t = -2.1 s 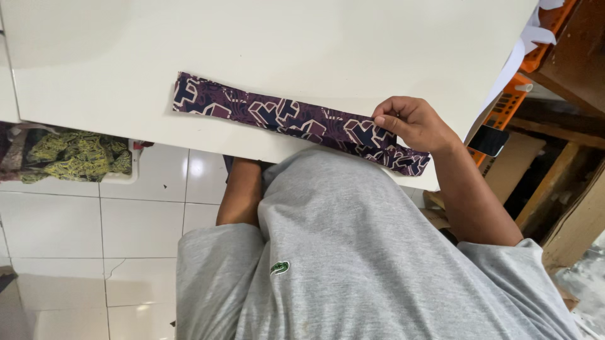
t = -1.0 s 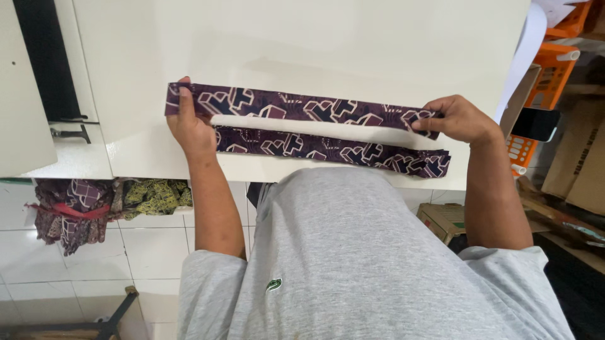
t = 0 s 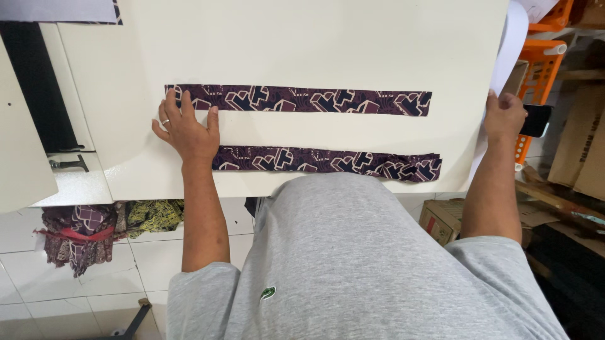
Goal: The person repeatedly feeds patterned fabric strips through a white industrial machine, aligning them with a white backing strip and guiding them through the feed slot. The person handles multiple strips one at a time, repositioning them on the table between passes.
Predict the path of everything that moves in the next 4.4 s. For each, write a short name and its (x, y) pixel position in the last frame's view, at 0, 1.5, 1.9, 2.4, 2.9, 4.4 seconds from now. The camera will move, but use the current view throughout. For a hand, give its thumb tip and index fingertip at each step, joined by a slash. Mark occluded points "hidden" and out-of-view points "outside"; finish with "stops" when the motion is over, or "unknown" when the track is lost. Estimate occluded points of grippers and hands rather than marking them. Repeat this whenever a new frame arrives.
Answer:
purple patterned fabric strip: (298, 99) (292, 102) (292, 102) (292, 102) (292, 102) (209, 95)
white backing strip: hidden (277, 117) (296, 98) (296, 100) (298, 98) (212, 94)
left hand: (215, 109)/(187, 94) (172, 107)/(175, 108) (180, 92)/(176, 92) (173, 99)/(162, 100) (174, 95)/(159, 97) (174, 81)/(125, 78)
right hand: (493, 91)/(499, 94) (395, 127)/(396, 123) (416, 102)/(418, 105) (416, 104)/(420, 105) (416, 105)/(425, 103) (349, 119)/(344, 104)

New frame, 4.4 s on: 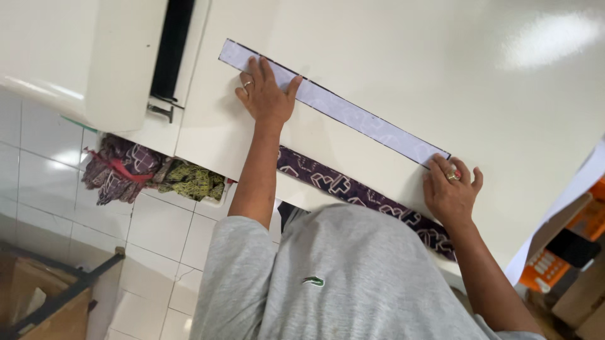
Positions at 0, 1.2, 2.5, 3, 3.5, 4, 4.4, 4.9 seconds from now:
purple patterned fabric strip: (333, 105) (267, 53) stops
white backing strip: (333, 105) (268, 53) stops
purple patterned fabric strip: (359, 194) (359, 194) (352, 156) (366, 146) (371, 150) (390, 156) stops
white backing strip: hidden hidden hidden (576, 190) (572, 208) (385, 193) (354, 165) (380, 149)
left hand: (299, 80)/(261, 60) (267, 71)/(238, 55) (258, 105)/(257, 115) (278, 114)/(258, 98) (293, 129)/(280, 116) (397, 220)/(414, 201) (281, 124)/(284, 124) (278, 108)/(276, 106)
right hand: (430, 177)/(432, 162) (399, 166)/(406, 167) (450, 211)/(450, 208) (552, 221)/(564, 227) (564, 236)/(565, 236) (419, 231)/(415, 218) (445, 209)/(447, 206) (482, 190)/(486, 191)

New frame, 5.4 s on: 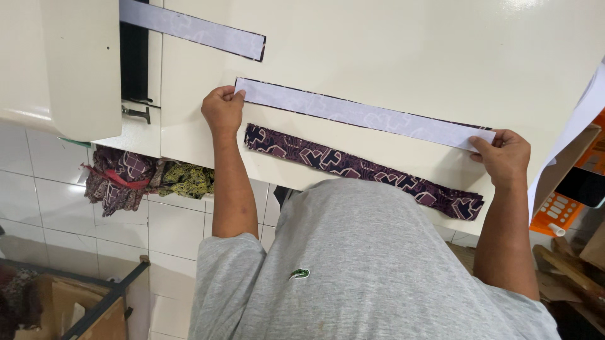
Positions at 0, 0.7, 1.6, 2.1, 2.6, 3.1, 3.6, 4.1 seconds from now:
purple patterned fabric strip: (362, 114) (368, 110) (273, 104) (206, 85) (214, 81) (202, 68) stops
white backing strip: (362, 115) (369, 109) (273, 104) (205, 85) (212, 81) (202, 68) stops
purple patterned fabric strip: (361, 169) (361, 169) (361, 169) (361, 169) (361, 169) (354, 164) (350, 165) (323, 123)
left hand: (242, 92)/(234, 91) (269, 95)/(252, 88) (242, 77)/(204, 70) (180, 52)/(143, 54) (167, 46)/(129, 48) (259, 144)/(240, 137) (241, 131)/(240, 129) (208, 71)/(209, 72)
right hand: (474, 137)/(481, 137) (481, 142)/(497, 138) (410, 144)/(407, 133) (354, 129)/(351, 112) (351, 131)/(350, 115) (387, 183)/(397, 169) (376, 173)/(386, 164) (424, 176)/(425, 176)

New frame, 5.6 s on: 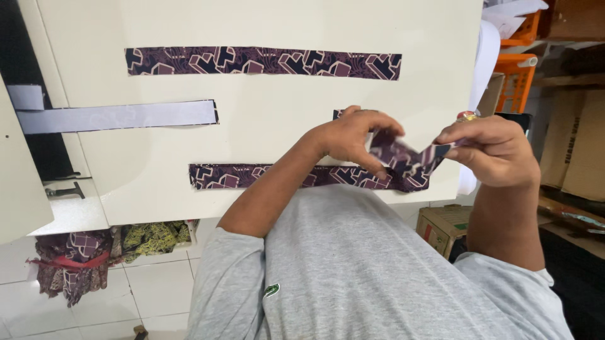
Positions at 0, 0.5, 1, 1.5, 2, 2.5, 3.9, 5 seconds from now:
purple patterned fabric strip: (264, 61) (264, 61) (264, 61) (264, 61) (264, 61) (274, 46) (274, 60) (274, 60)
white backing strip: hidden hidden hidden hidden (483, 64) (486, 71) (255, 53) (276, 55)
purple patterned fabric strip: (402, 159) (412, 175) (307, 169) (317, 168) stops
left hand: (381, 180)/(393, 133) (388, 188)/(378, 181) (217, 171)/(206, 168) (195, 149)/(174, 139) (227, 142)/(210, 129) (239, 78)/(199, 53) (149, 51)/(149, 53) (144, 66)/(131, 69)
right hand: (452, 152)/(445, 140) (472, 154)/(459, 130) (417, 167)/(415, 164) (476, 111)/(484, 110) (466, 116)/(472, 115) (481, 114)/(484, 112) (390, 53)/(392, 52) (403, 49)/(408, 49)

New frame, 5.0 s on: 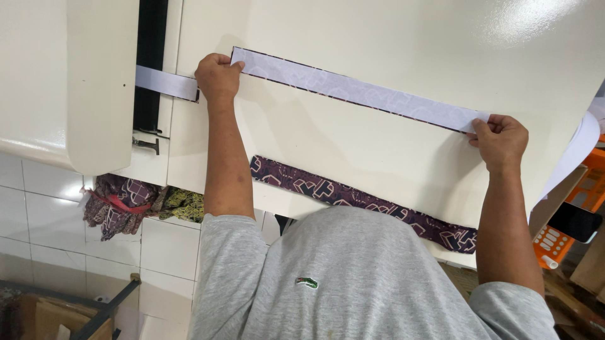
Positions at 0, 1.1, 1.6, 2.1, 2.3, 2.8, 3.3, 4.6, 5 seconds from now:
purple patterned fabric strip: (359, 92) (357, 82) (291, 78) (234, 62) (229, 61) (227, 50) stops
white backing strip: (359, 92) (362, 81) (289, 78) (231, 62) (228, 61) (227, 50) stops
purple patterned fabric strip: (361, 200) (361, 200) (361, 200) (361, 200) (361, 200) (344, 200) (352, 197) (348, 135) (350, 137)
white backing strip: hidden hidden hidden hidden hidden hidden hidden (547, 153) (555, 165)
left hand: (241, 65)/(229, 65) (275, 69)/(242, 52) (244, 55)/(207, 45) (190, 31)/(151, 29) (182, 26)/(144, 25) (303, 136)/(293, 122) (376, 197)/(372, 170) (272, 130)/(253, 109) (277, 134)/(257, 112)
right hand: (478, 120)/(482, 121) (472, 120)/(484, 118) (407, 130)/(407, 115) (352, 112)/(355, 93) (348, 114)/(352, 94) (375, 212)/(383, 197) (384, 203)/(383, 195) (530, 180)/(538, 183) (537, 187)/(541, 187)

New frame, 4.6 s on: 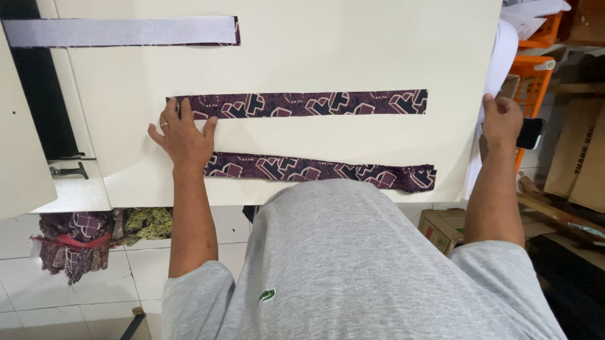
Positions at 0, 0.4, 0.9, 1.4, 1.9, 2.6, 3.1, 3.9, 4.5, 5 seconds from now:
purple patterned fabric strip: (298, 104) (298, 105) (297, 107) (297, 107) (297, 107) (297, 107) (297, 107) (301, 97) (211, 108) (143, 108)
white backing strip: (499, 66) (509, 77) (450, 76) (292, 122) (297, 105) (306, 104) (311, 105) (301, 99) (232, 101) (177, 98)
left hand: (214, 120)/(186, 104) (218, 123)/(190, 106) (335, 166)/(337, 135) (191, 109)/(196, 110) (185, 107)/(180, 109) (181, 111)/(170, 114) (190, 112)/(171, 114) (229, 110)/(188, 104) (179, 100)/(140, 98) (112, 88)/(74, 93)
right hand: (489, 98)/(497, 99) (497, 103)/(501, 102) (470, 103)/(463, 105) (397, 136)/(398, 132) (411, 101)/(413, 106) (415, 99)/(417, 105) (422, 98)/(421, 102) (420, 97)/(434, 97) (354, 127)/(352, 114) (303, 124)/(298, 109)

